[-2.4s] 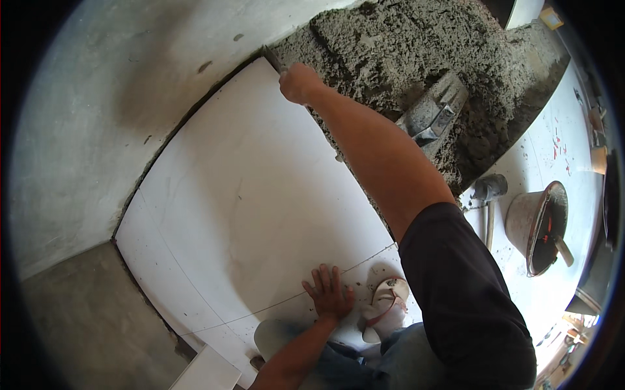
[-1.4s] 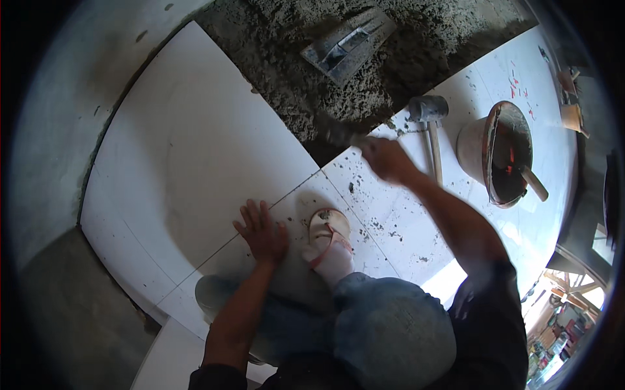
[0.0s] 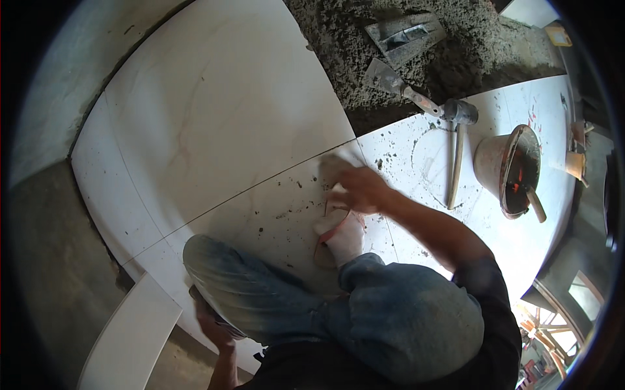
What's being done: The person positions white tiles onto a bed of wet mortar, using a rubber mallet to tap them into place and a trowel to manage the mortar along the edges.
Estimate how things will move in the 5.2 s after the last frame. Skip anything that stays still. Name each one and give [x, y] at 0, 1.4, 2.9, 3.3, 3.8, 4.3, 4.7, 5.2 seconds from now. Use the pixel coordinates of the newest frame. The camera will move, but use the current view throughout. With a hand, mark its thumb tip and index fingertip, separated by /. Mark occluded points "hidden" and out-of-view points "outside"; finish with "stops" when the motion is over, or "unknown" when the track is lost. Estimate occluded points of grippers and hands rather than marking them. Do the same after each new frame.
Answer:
rubber mallet with wooden handle: [460, 126] [460, 126] [251, 60] [257, 43] [242, 71] [249, 70] [253, 78] [273, 79]
left hand: [207, 310]/[197, 297] [251, 334]/[276, 325] [222, 126]/[193, 113] [218, 124]/[190, 111] [227, 134]/[199, 120] [279, 167]/[247, 139] [284, 172]/[253, 138] unknown
right hand: [331, 191]/[332, 159] [453, 162]/[467, 156] [276, 85]/[299, 99] [271, 99]/[296, 105] [274, 101]/[295, 105] [284, 101]/[301, 102] [294, 95]/[305, 104] [310, 108]/[325, 113]

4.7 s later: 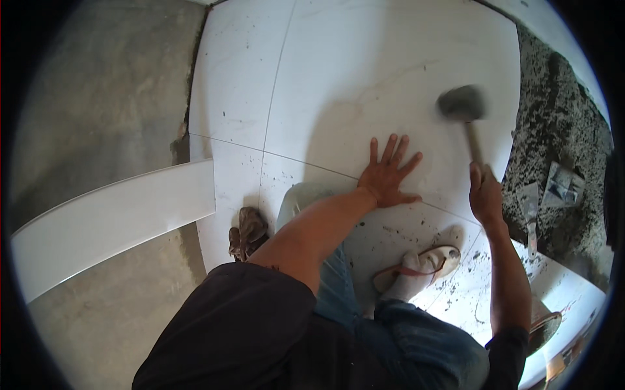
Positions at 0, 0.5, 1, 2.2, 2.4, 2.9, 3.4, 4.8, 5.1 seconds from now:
rubber mallet with wooden handle: [466, 114] [474, 127] [485, 124] [476, 119] [478, 132] [444, 155] [450, 182] [461, 145] [484, 133]
right hand: [483, 162]/[479, 170] [479, 177]/[481, 187] [474, 174]/[475, 180] [479, 172]/[488, 181] [473, 186]/[483, 194] [458, 211]/[467, 214] [452, 227]/[459, 227] [478, 206]/[478, 210] [492, 196]/[494, 199]

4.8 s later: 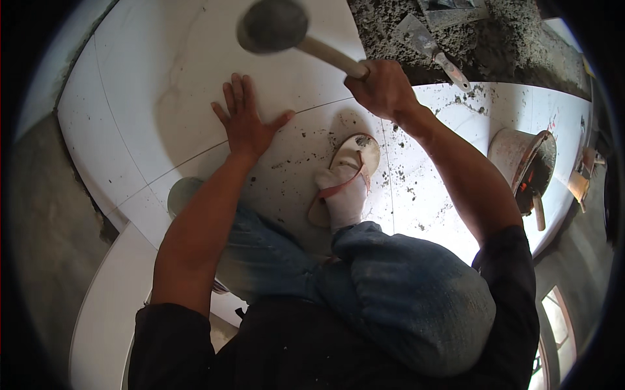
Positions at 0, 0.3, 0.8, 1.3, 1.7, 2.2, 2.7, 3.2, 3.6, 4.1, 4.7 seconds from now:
rubber mallet with wooden handle: [290, 36] [301, 6] outside [308, 45] [298, 50] [326, 27] [343, 17] [354, 7] outside [243, 47] [264, 61]
right hand: [351, 75]/[360, 80] [354, 53]/[364, 57] [388, 39]/[399, 55] [353, 81]/[362, 85] [349, 81]/[357, 84] [359, 71]/[370, 78] [356, 70]/[367, 76] [357, 62]/[366, 69] [341, 55]/[355, 65] [303, 59]/[318, 52] [329, 53]/[339, 49]

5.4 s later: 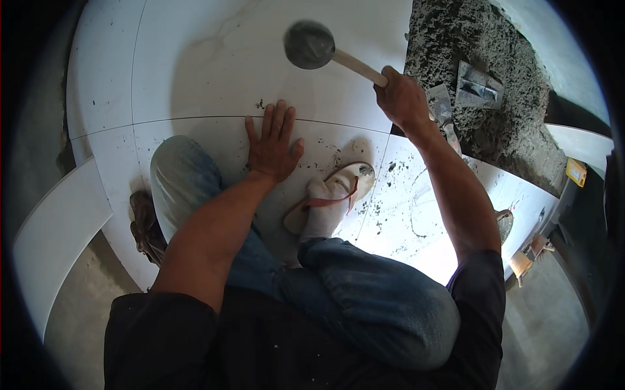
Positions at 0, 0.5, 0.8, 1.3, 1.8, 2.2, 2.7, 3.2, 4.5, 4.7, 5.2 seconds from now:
rubber mallet with wooden handle: [324, 51] [338, 54] [333, 64] [356, 52] [353, 59] [344, 60] [349, 61] [354, 63] [354, 80] [353, 86] [349, 83]
right hand: [375, 86]/[386, 86] [372, 88]/[382, 87] [379, 92]/[389, 92] [382, 92]/[390, 92] [386, 90]/[393, 91] [380, 94]/[387, 94] [384, 96]/[392, 97] [384, 98]/[391, 100] [372, 110]/[388, 118] [371, 114]/[387, 123] [363, 114]/[380, 121]

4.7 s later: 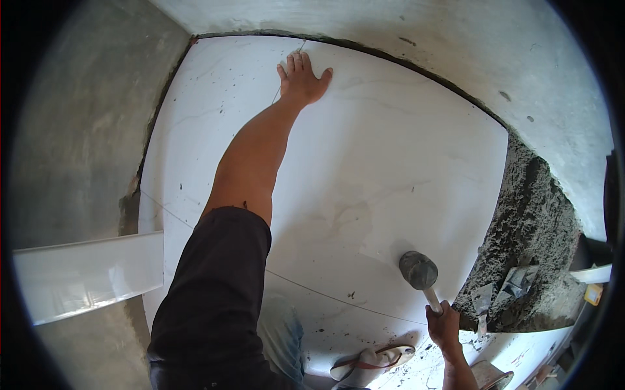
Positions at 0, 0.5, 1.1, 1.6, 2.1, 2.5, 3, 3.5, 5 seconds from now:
rubber mallet with wooden handle: [423, 279] [421, 277] [454, 222] [452, 219] [474, 227] [450, 241] [473, 251] [475, 241] [490, 226]
left hand: [328, 71]/[300, 52] [340, 66]/[325, 44] [336, 75]/[312, 54] [335, 74]/[311, 54] [334, 74]/[310, 52] [333, 75]/[310, 53] [334, 64]/[309, 44] [331, 63]/[308, 43] [305, 61]/[291, 42]
right hand: [429, 307]/[439, 315] [423, 309]/[434, 314] [443, 263]/[449, 264] [456, 264]/[452, 270] [459, 274]/[455, 278] [456, 282]/[454, 281] [455, 285]/[455, 287] [460, 277]/[456, 284] [483, 226]/[477, 243]

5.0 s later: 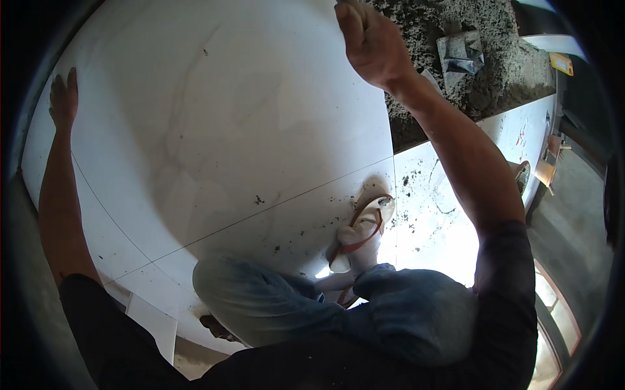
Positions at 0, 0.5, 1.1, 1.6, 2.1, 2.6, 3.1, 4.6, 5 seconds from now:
rubber mallet with wooden handle: [350, 7] [275, 18] [179, 39] [224, 76] [292, 30] [331, 61] [295, 82] [295, 62] [306, 55]
left hand: [74, 75]/[58, 79] [90, 117]/[70, 119] [90, 124]/[70, 126] [94, 121]/[72, 124] [110, 133]/[84, 131] [168, 213]/[135, 214] [176, 223]/[144, 236] [152, 199]/[137, 222] [194, 212]/[171, 234]
right hand: [330, 12]/[355, 37] [343, 67]/[356, 76] [295, 74]/[323, 74] [293, 97]/[320, 87] [345, 95]/[355, 95] [349, 113]/[355, 113] [347, 116]/[358, 119] [345, 107]/[356, 109] [350, 104]/[360, 106]

